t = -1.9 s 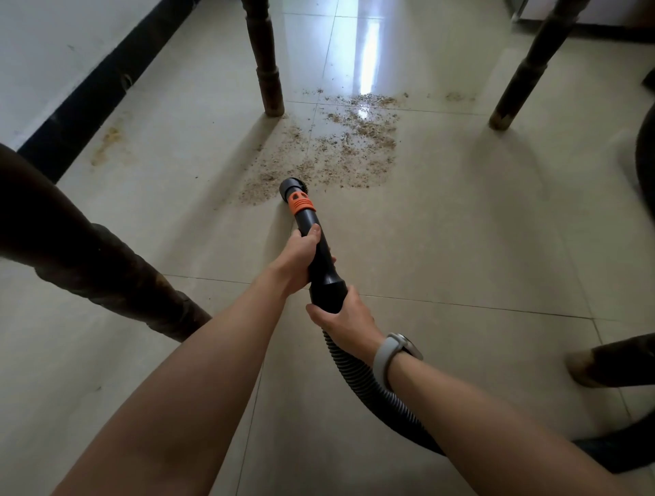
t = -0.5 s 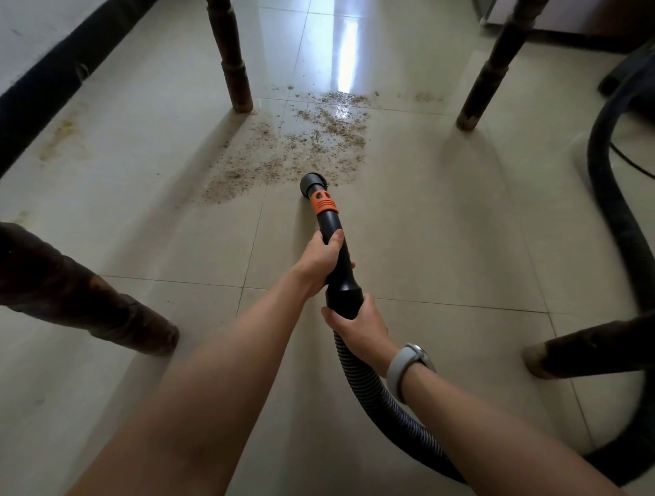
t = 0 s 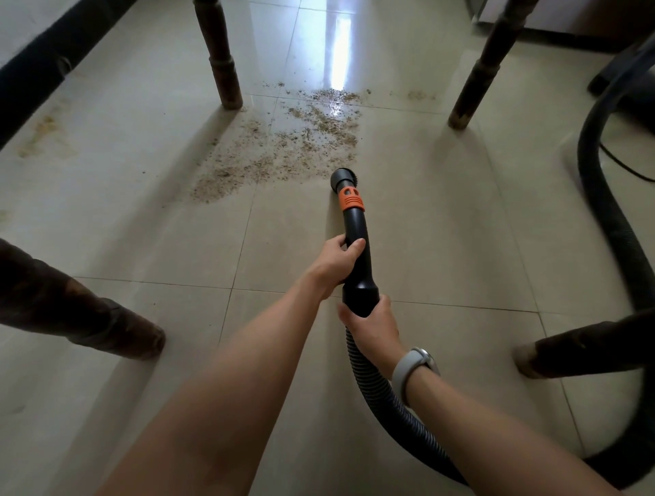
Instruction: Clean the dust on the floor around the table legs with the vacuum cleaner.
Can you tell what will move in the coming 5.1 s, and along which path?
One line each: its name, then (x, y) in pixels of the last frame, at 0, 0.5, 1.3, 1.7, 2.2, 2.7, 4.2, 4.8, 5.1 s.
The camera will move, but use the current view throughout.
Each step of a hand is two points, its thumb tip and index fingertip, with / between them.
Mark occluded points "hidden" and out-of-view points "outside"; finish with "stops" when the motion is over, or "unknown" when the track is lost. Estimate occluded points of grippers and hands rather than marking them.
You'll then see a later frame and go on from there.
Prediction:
black vacuum hose with orange-collared handle and brush nozzle: (359, 260) (368, 255) (296, 271) (285, 318) (266, 345) (286, 355) (185, 256) (207, 260) (222, 265)
left hand: (362, 241)/(359, 240) (374, 236)/(366, 233) (300, 248)/(297, 244) (284, 288)/(282, 291) (255, 300)/(249, 307) (281, 318)/(282, 325) (163, 222)/(175, 237) (188, 229)/(199, 243) (206, 232)/(216, 244)
right hand: (339, 302)/(362, 297) (340, 292)/(343, 292) (273, 318)/(279, 316) (252, 387)/(271, 376) (235, 415)/(250, 408) (245, 438)/(261, 425) (172, 308)/(200, 294) (190, 316)/(227, 296) (203, 317)/(237, 302)

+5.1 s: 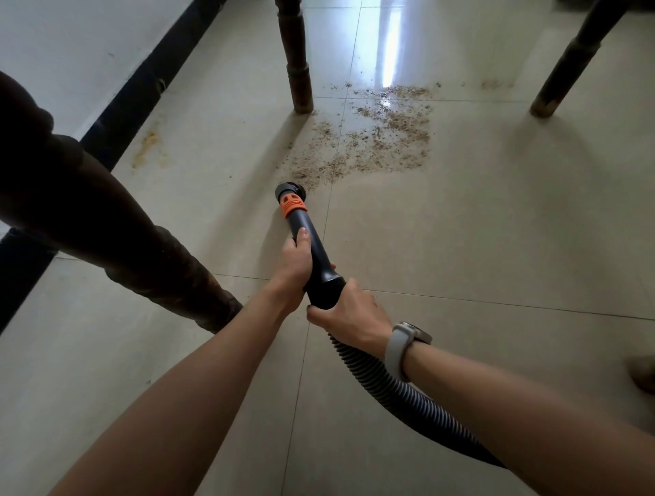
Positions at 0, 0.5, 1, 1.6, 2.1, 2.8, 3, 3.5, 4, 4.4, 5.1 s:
black vacuum hose with orange-collared handle and brush nozzle: (318, 261) (309, 250) (311, 243) (339, 258) (322, 247) (337, 265) (346, 261) (300, 238) (342, 248) (357, 235) (361, 271)
left hand: (304, 230)/(308, 242) (295, 219)/(301, 232) (299, 210)/(304, 224) (329, 227)/(332, 236) (313, 218)/(315, 227) (328, 230)/(331, 240) (341, 230)/(342, 237) (291, 209)/(297, 221) (334, 220)/(340, 229) (354, 207)/(354, 217) (352, 237)/(355, 246)
right hand: (307, 309)/(332, 297) (297, 299)/(313, 289) (297, 289)/(310, 284) (326, 304)/(350, 294) (305, 295)/(319, 289) (318, 309)/(338, 299) (324, 309)/(343, 300) (292, 283)/(314, 272) (330, 292)/(356, 283) (338, 280)/(351, 275) (345, 320)/(349, 316)

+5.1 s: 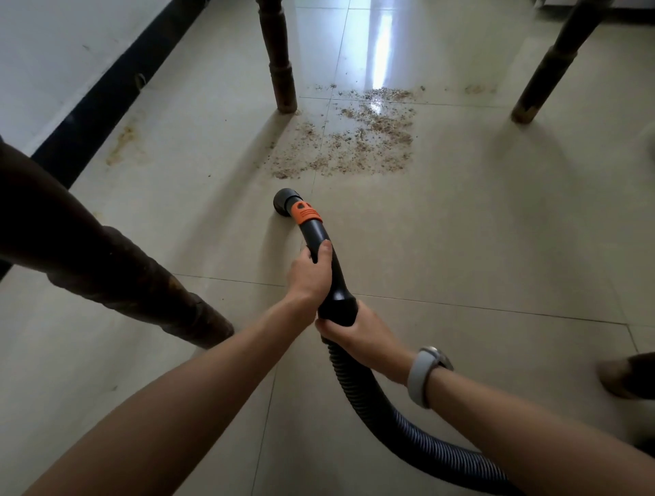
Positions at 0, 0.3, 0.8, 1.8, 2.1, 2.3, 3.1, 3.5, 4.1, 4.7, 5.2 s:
black vacuum hose with orange-collared handle and brush nozzle: (335, 274) (323, 251) (365, 264) (304, 258) (329, 273) (349, 294) (435, 409) hidden hidden hidden hidden
left hand: (326, 239)/(330, 248) (317, 218)/(319, 231) (362, 231)/(359, 240) (304, 232)/(304, 242) (331, 251)/(335, 263) (355, 274)/(354, 283) (426, 357)/(405, 365) unknown
right hand: (315, 325)/(321, 320) (307, 297)/(328, 291) (348, 312)/(354, 310) (282, 303)/(294, 307) (307, 323)/(333, 321) (328, 346)/(357, 340) outside unknown

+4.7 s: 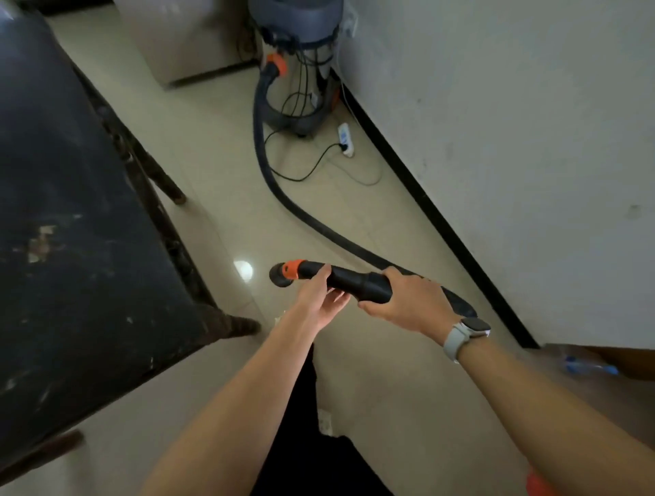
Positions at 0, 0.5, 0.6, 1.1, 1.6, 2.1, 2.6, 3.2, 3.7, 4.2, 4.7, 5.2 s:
black vacuum hose with orange-collared handle and brush nozzle: (343, 279) (261, 76) (243, 48) outside outside outside outside outside outside outside (8, 92) (83, 137)
left hand: (335, 268)/(335, 270) (250, 63)/(247, 73) (230, 37)/(229, 49) outside outside outside outside outside outside outside (27, 99)/(31, 103) (92, 140)/(96, 145)
right hand: (357, 299)/(374, 277) (277, 95)/(290, 78) (262, 61)/(275, 48) outside outside outside outside outside outside outside outside (69, 123)/(75, 136)

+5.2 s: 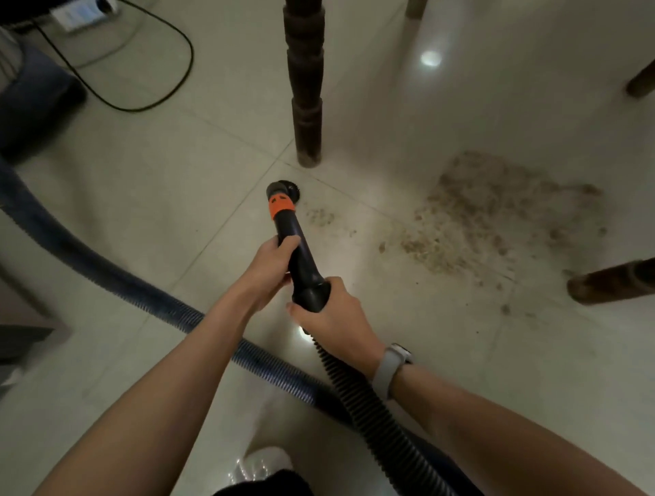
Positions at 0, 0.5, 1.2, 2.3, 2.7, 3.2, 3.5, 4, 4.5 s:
black vacuum hose with orange-collared handle and brush nozzle: (302, 264) (341, 256) (320, 248) (286, 304) (256, 343) (205, 289) (195, 255) (159, 256) (186, 302)
left hand: (298, 238)/(303, 239) (313, 312)/(309, 299) (270, 374)/(292, 350) (298, 265)/(296, 272) (273, 318)/(272, 309) (225, 276)/(211, 259) (208, 251)/(202, 229) (177, 250)/(174, 218) (211, 295)/(208, 268)
right hand: (285, 305)/(309, 288) (338, 299)/(354, 278) (322, 288)/(336, 266) (319, 324)/(320, 328) (302, 282)/(300, 288) (288, 279)/(282, 289) (328, 322)/(343, 293) (243, 300)/(262, 265) (265, 321)/(262, 321)

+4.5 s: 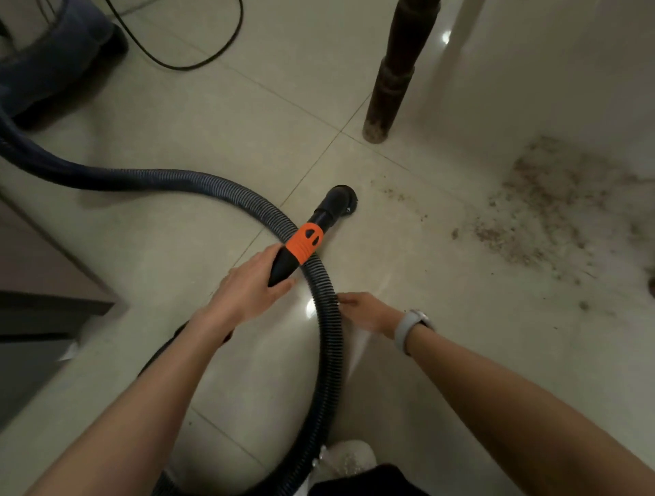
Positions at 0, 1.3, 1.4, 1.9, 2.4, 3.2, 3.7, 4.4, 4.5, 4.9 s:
black vacuum hose with orange-collared handle and brush nozzle: (261, 281) (322, 271) (320, 271) (347, 223) (337, 281) (333, 332) (310, 352) (290, 355) (295, 343) (315, 280)
left hand: (296, 276)/(289, 247) (333, 280)/(311, 275) (328, 280)/(307, 279) (358, 230)/(334, 233) (343, 294)/(327, 292) (345, 344)/(320, 346) (326, 366)/(294, 368) (318, 368)/(286, 371) (323, 353)/(288, 359) (339, 279)/(309, 293)
right hand: (339, 306)/(330, 305) (353, 222)/(350, 228) (342, 224)/(341, 229) (365, 185)/(365, 193) (359, 239)/(359, 247) (366, 296)/(365, 306) (336, 323)/(339, 328) (357, 321)/(351, 330) (356, 301)/(350, 311) (383, 294)/(387, 281)

